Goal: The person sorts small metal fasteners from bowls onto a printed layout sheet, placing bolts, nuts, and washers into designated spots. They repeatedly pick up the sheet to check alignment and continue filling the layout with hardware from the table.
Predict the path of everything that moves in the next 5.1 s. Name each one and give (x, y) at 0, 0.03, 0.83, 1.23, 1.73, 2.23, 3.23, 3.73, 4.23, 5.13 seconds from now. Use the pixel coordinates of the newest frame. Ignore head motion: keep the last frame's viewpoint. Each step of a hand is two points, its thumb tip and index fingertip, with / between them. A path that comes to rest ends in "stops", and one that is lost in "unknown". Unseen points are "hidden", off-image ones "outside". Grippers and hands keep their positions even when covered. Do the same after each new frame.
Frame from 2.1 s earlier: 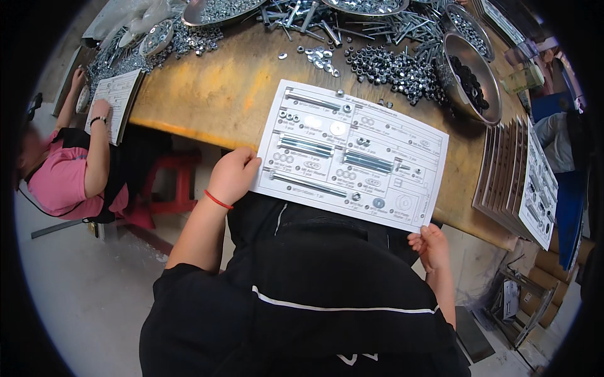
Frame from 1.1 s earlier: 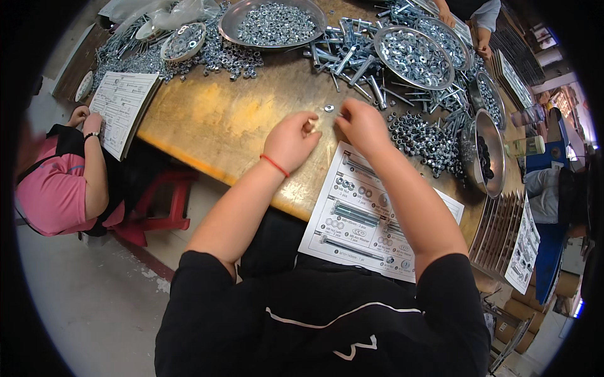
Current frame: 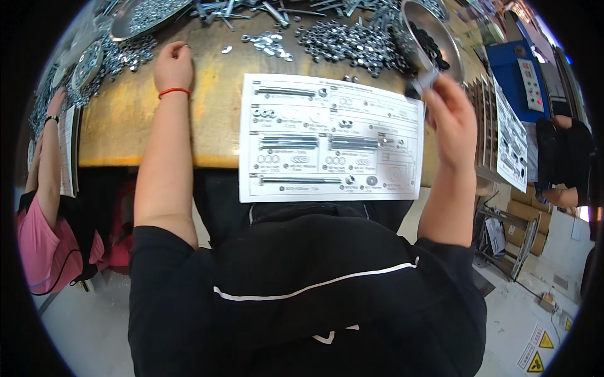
L-shaped metal socket wrench: (424, 83) (431, 103) (399, 158) (398, 158) (398, 158) (398, 158) (398, 158) hidden hidden hidden
black plastic washer: hidden hidden hidden hidden hidden (406, 149) (393, 175) stops
left hand: (184, 47)/(182, 46) (184, 47)/(182, 46) (173, 55)/(171, 54) (176, 55)/(175, 55) (178, 55)/(176, 56) (176, 50)/(174, 52) (251, 110)/(242, 95) (269, 68)/(264, 61) (258, 51)/(256, 48) (255, 48)/(255, 46)
right hand: (422, 92)/(419, 74) (429, 112)/(426, 94) (412, 162)/(419, 155) (439, 61)/(438, 57) (431, 57)/(434, 54) (408, 153)/(409, 145) (413, 134)/(416, 121) (288, 67)/(291, 62) (306, 64)/(304, 63) (274, 66)/(274, 60)

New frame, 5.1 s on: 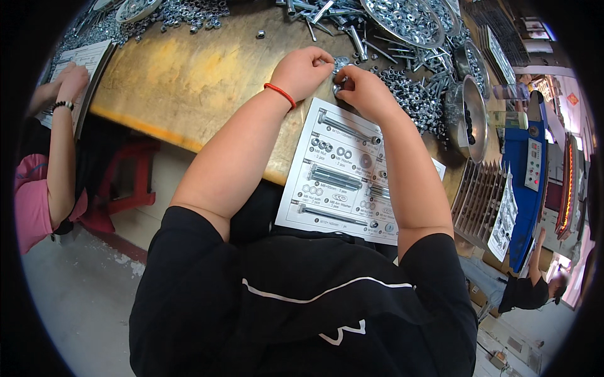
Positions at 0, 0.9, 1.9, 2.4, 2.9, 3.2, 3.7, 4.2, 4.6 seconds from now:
stack of curved silver washers: (338, 89) (342, 195) stops
stack of curved silver washers: hidden hidden hidden (359, 99) (350, 85) (335, 90) (386, 203) hidden hidden
left hand: (331, 68)/(329, 65) (332, 76)/(332, 70) (334, 74)/(333, 68) (333, 68)/(333, 65) (335, 66)/(334, 65) (333, 64)/(333, 62) (320, 57)/(323, 54) (314, 51)/(316, 49) (316, 52)/(317, 50)
right hand: (340, 94)/(341, 87) (361, 123)/(359, 111) (362, 88)/(367, 86) (363, 104)/(367, 96) (351, 87)/(358, 87) (337, 94)/(339, 88) (390, 206)/(391, 204) (364, 202)/(367, 192) (334, 197)/(341, 188)

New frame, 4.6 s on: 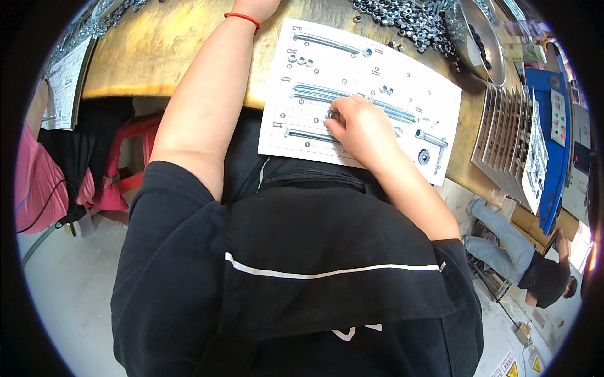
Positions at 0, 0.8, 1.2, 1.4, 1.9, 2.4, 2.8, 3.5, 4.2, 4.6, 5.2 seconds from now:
stack of curved silver washers: hidden outside outside outside (445, 94) (449, 94) (448, 103) stops
left hand: outside outside outside outside outside outside (286, 73)/(276, 52) (388, 52)/(381, 39) (393, 45)/(394, 36) (389, 34)/(390, 31) (390, 33)/(388, 30)
right hand: (330, 123)/(337, 112) (319, 1)/outside outside (338, 4)/(342, 2) (442, 106)/(444, 97) (439, 98)/(443, 86) (451, 137)/(449, 129) (416, 59)/(419, 49) (409, 56)/(410, 50) (416, 54)/(411, 50) (422, 61)/(426, 59)

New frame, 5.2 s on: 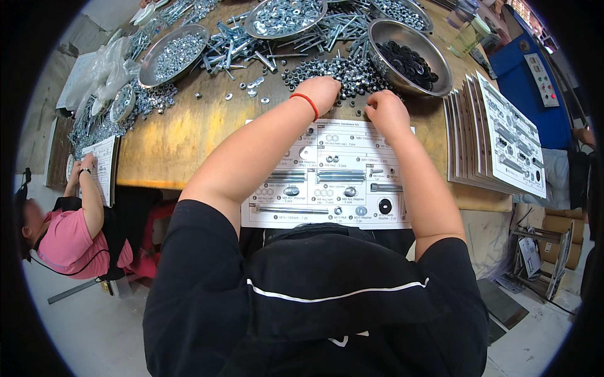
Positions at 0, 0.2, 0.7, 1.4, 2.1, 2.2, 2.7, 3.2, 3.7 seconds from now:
bunch of three lock nuts: hidden (321, 99) (343, 106) (267, 178) (265, 191) stops
bunch of three lock nuts: hidden (367, 109) (352, 108) (324, 185) (327, 191) stops
bunch of three lock nuts: hidden hidden hidden hidden hidden hidden (349, 93) (336, 135) (335, 140)
left hand: (331, 96)/(331, 94) (320, 107)/(318, 104) (344, 112)/(344, 106) (267, 179)/(270, 170) (271, 186)/(268, 173) (288, 148)/(287, 135) (343, 99)/(339, 95) (325, 139)/(323, 134) (278, 77)/(276, 71)
right hand: (367, 109)/(370, 105) (363, 116)/(365, 108) (353, 112)/(350, 107) (331, 186)/(327, 178) (360, 159)/(357, 144) (370, 128)/(367, 114) (354, 97)/(354, 93) (340, 141)/(340, 135) (379, 159)/(381, 150)

